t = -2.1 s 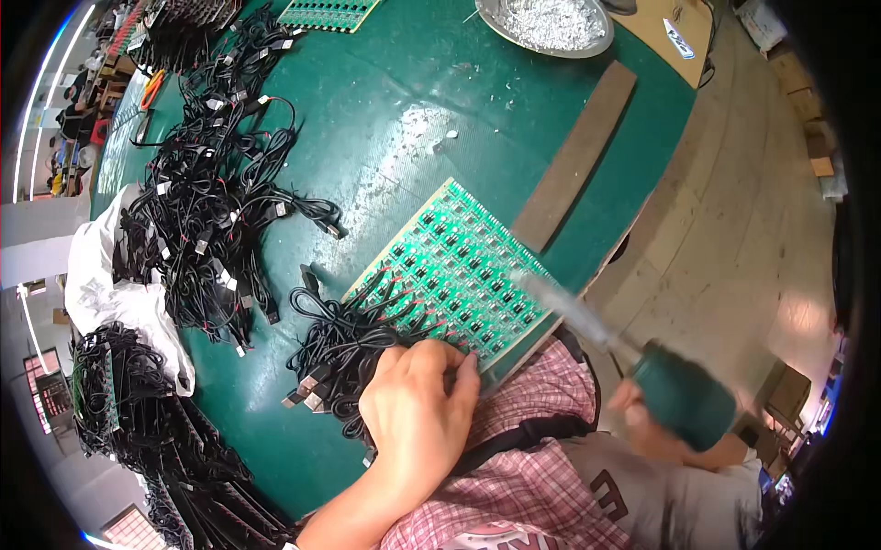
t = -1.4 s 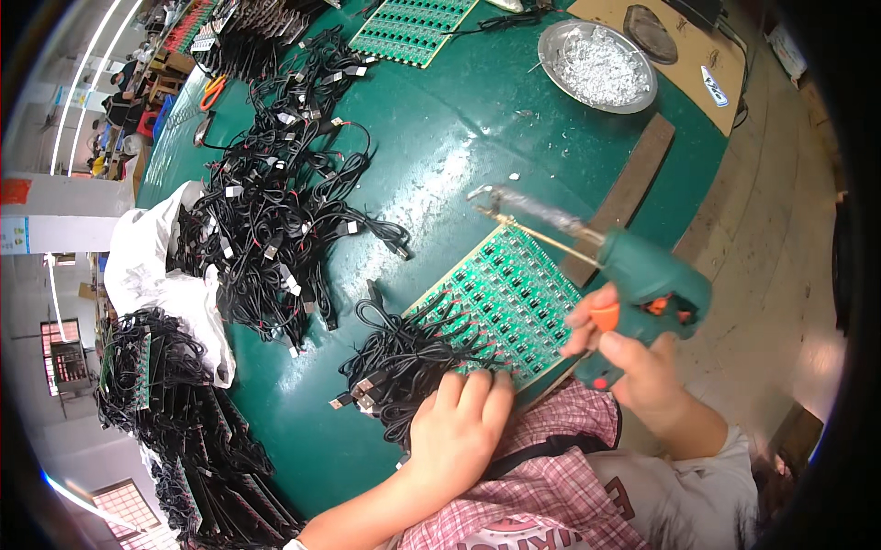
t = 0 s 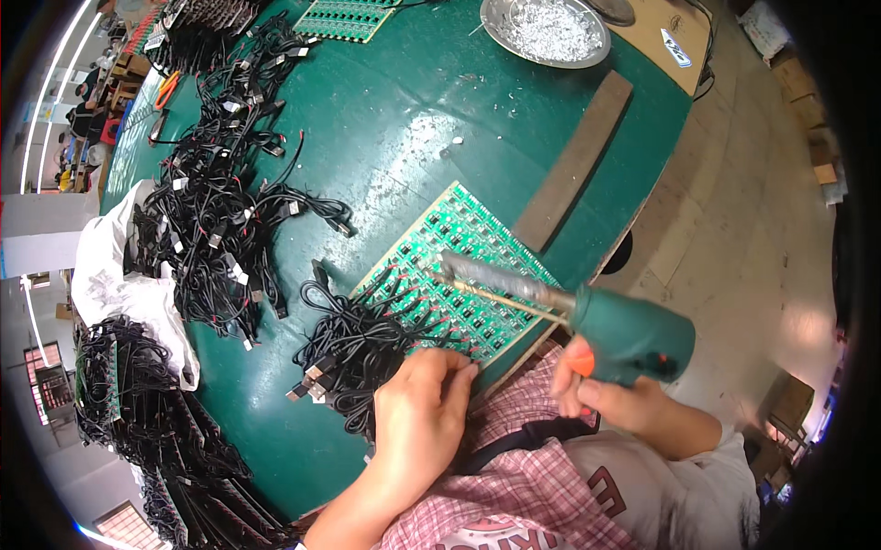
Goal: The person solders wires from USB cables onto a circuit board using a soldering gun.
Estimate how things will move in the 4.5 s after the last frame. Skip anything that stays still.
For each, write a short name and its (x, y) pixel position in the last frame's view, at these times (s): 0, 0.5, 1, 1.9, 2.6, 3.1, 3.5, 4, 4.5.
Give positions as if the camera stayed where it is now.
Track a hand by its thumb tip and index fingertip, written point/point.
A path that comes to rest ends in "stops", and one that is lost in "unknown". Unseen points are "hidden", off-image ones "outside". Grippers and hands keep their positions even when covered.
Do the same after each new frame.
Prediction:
green soldering gun: (613, 327) (625, 402) (524, 337) (532, 324) (594, 367) (627, 405) stops
black USB cable: (379, 412) (382, 415) (385, 417) (383, 429) (382, 429) (391, 433) stops
left hand: (468, 376)/(463, 372) (470, 373)/(459, 371) (485, 399)/(478, 396) (493, 389)/(489, 392) (478, 368)/(471, 371) (479, 361)/(463, 371) stops
right hand: (581, 391)/(563, 354) (596, 440)/(581, 411) (495, 403)/(506, 357) (503, 381)/(510, 350) (550, 408)/(552, 385) (592, 441)/(590, 422) (591, 442)/(591, 422) (596, 442)/(593, 427) (591, 447)/(590, 429)

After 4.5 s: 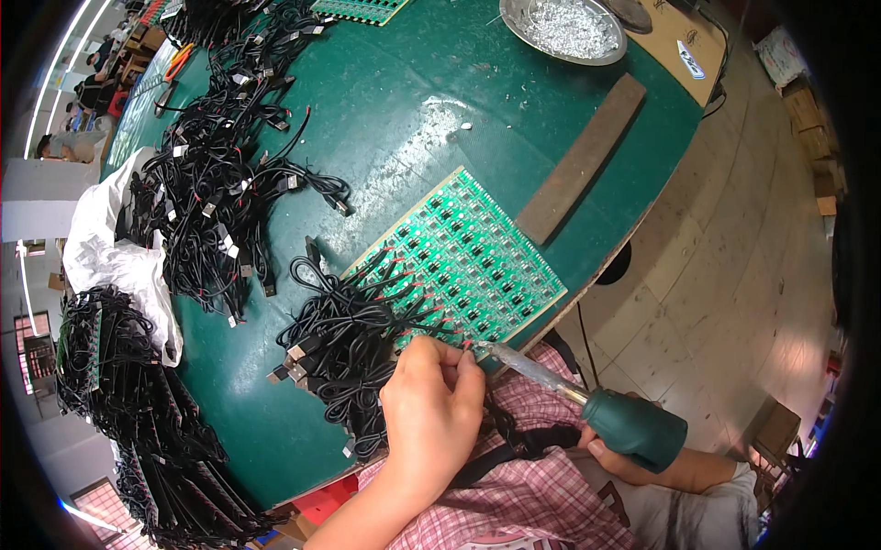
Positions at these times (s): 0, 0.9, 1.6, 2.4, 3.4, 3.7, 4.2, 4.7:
green soldering gun: (615, 419) (617, 419) (620, 419) (617, 418) (631, 323) (612, 388) (606, 427) (598, 440)
black USB cable: (369, 426) (366, 427) (367, 427) (368, 427) (365, 429) (360, 417) (350, 404) (346, 402)
left hand: (468, 358)/(451, 366) (466, 359)/(451, 366) (465, 354)/(451, 365) (469, 357)/(451, 366) (461, 355)/(445, 360) (459, 364)/(455, 356) (446, 384)/(469, 355) (449, 385)/(470, 355)
right hand: (578, 455)/(578, 437) (585, 457)/(579, 435) (578, 452)/(577, 431) (580, 451)/(578, 432) (601, 364)/(604, 333) (574, 433)/(577, 413) (569, 462)/(568, 441) (582, 454)/(579, 450)

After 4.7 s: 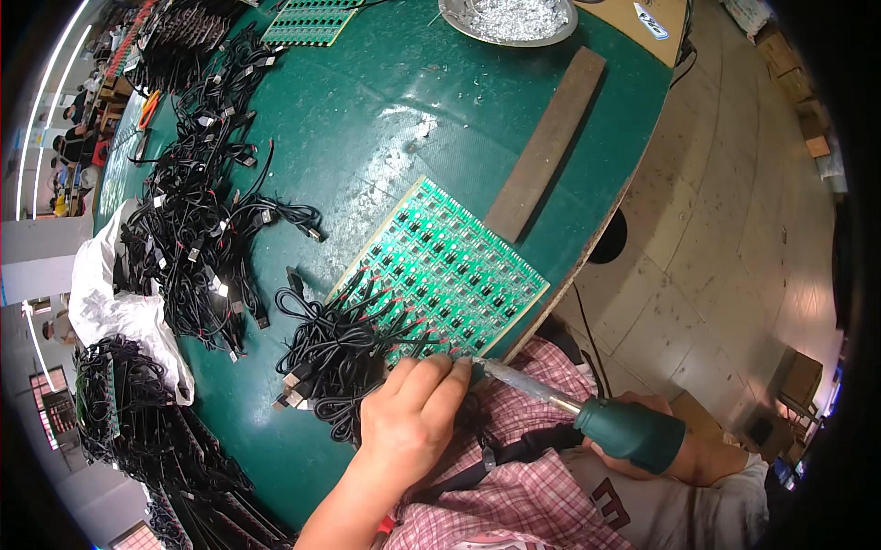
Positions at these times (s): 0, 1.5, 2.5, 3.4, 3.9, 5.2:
green soldering gun: (611, 426) (622, 413) (569, 243) (583, 260) (589, 266) (614, 252)
left hand: (449, 393)/(464, 361) (444, 394)/(464, 364) (419, 373)/(387, 313) (233, 145)/(245, 113) (176, 72)/(183, 66) (65, 274)/(71, 259)
right hand: (596, 443)/(593, 439) (596, 447)/(590, 423) (538, 329)/(522, 286) (544, 330)/(542, 295) (536, 341)/(522, 302) (577, 329)/(565, 281)

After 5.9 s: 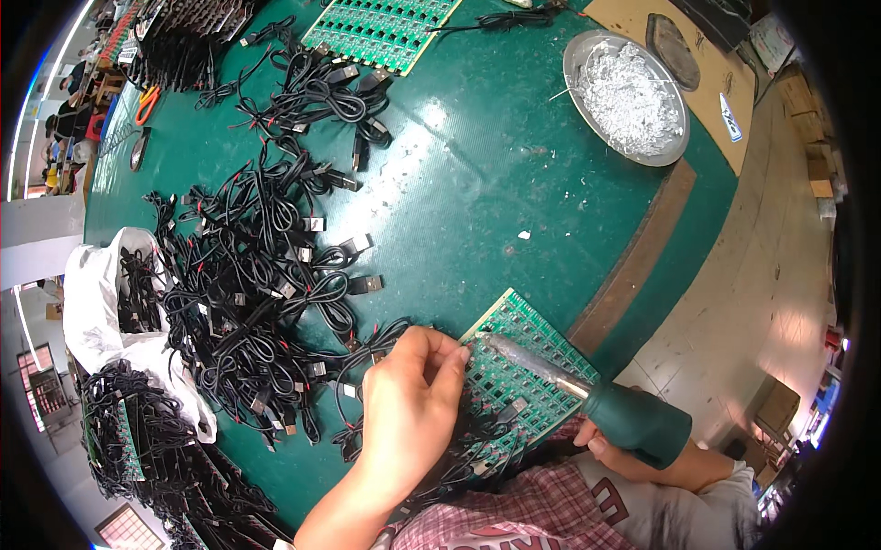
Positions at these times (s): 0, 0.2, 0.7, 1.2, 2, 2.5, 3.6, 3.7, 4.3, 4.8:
green soldering gun: (618, 415) (616, 416) (613, 419) (623, 419) (623, 420) (614, 424) (702, 376) (771, 341) (625, 425) (637, 421)
right hand: (582, 449)/(573, 436) (585, 446)/(575, 433) (590, 438)/(584, 433) (587, 447)/(578, 432) (588, 456)/(575, 444) (594, 447)/(587, 443) (645, 410)/(650, 392) (701, 345)/(707, 330) (602, 447)/(598, 443) (590, 455)/(588, 442)

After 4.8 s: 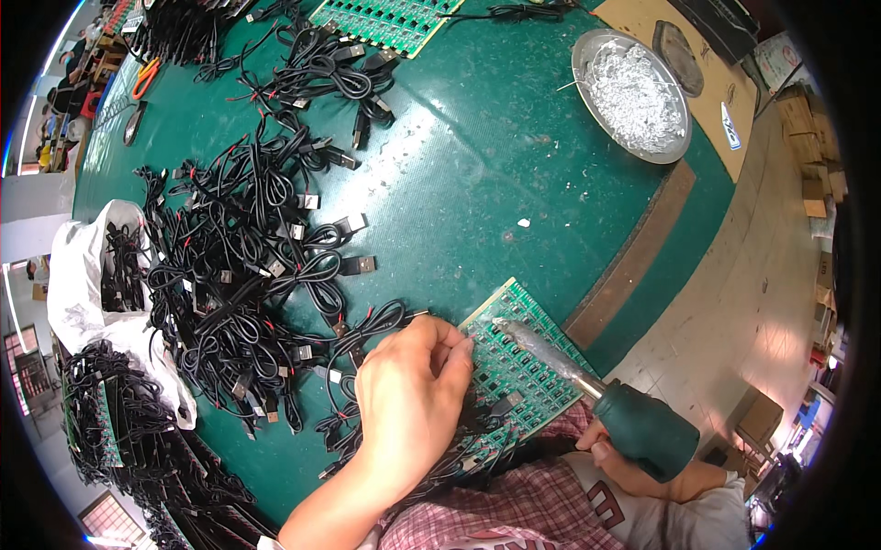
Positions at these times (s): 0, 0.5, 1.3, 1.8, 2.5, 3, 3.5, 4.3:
green soldering gun: (628, 419) (633, 376) (636, 351) (626, 346) (612, 409) (615, 417) (610, 425) (608, 426)
black USB cable: hidden hidden hidden (113, 246) (340, 393) (346, 403) (352, 414) (352, 409)
left hand: (459, 348)/(446, 348) (455, 345)/(444, 346) (430, 442)/(428, 407) (17, 272)/(18, 248) (453, 356)/(443, 355) (462, 360)/(454, 355) (457, 351)/(448, 352) (455, 352)/(446, 354)
right hand: (580, 453)/(578, 440) (585, 423)/(573, 412) (588, 403)/(592, 366) (581, 400)/(584, 363) (580, 447)/(571, 437) (580, 455)/(568, 442) (588, 445)/(579, 432) (577, 459)/(571, 430)

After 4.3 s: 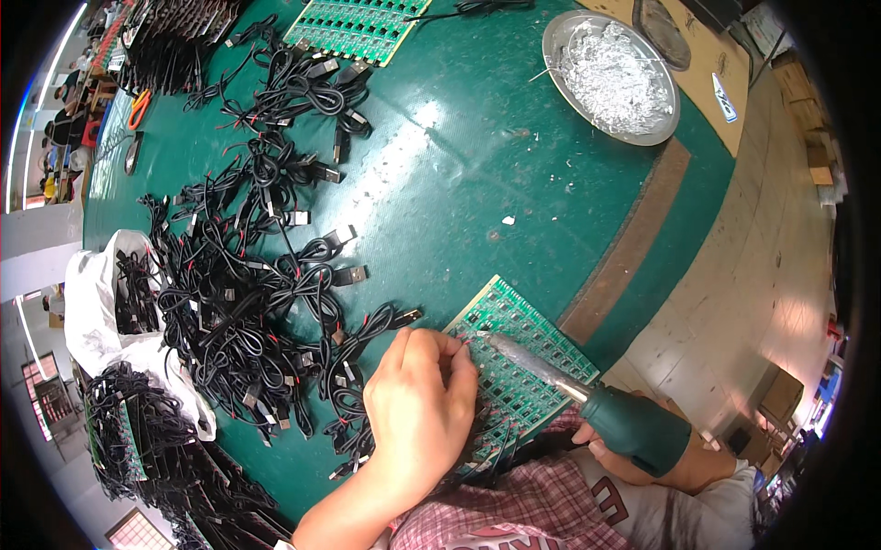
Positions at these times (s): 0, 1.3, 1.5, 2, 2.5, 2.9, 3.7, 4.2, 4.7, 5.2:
green soldering gun: (617, 418) (706, 370) (748, 259) (697, 320) (652, 373) (635, 374) (629, 377) (622, 420) (619, 421) (629, 418)
black USB cable: hidden hidden hidden (319, 288) (206, 468) (441, 474) (448, 435) (461, 444) stops
left hand: (454, 352)/(444, 355) (456, 354)/(446, 357) (460, 350)/(447, 354) (316, 292)/(298, 281) (157, 444)/(154, 422) (449, 486)/(461, 466) (456, 357)/(445, 353) (459, 361)/(446, 365) stops
right hand: (587, 453)/(579, 424) (645, 399)/(643, 378) (692, 296)/(701, 264) (643, 364)/(651, 319) (605, 413)/(596, 386) (587, 431)/(582, 391) (596, 425)/(584, 399) (587, 451)/(574, 432) (595, 441)/(587, 437) (587, 458)/(578, 437)

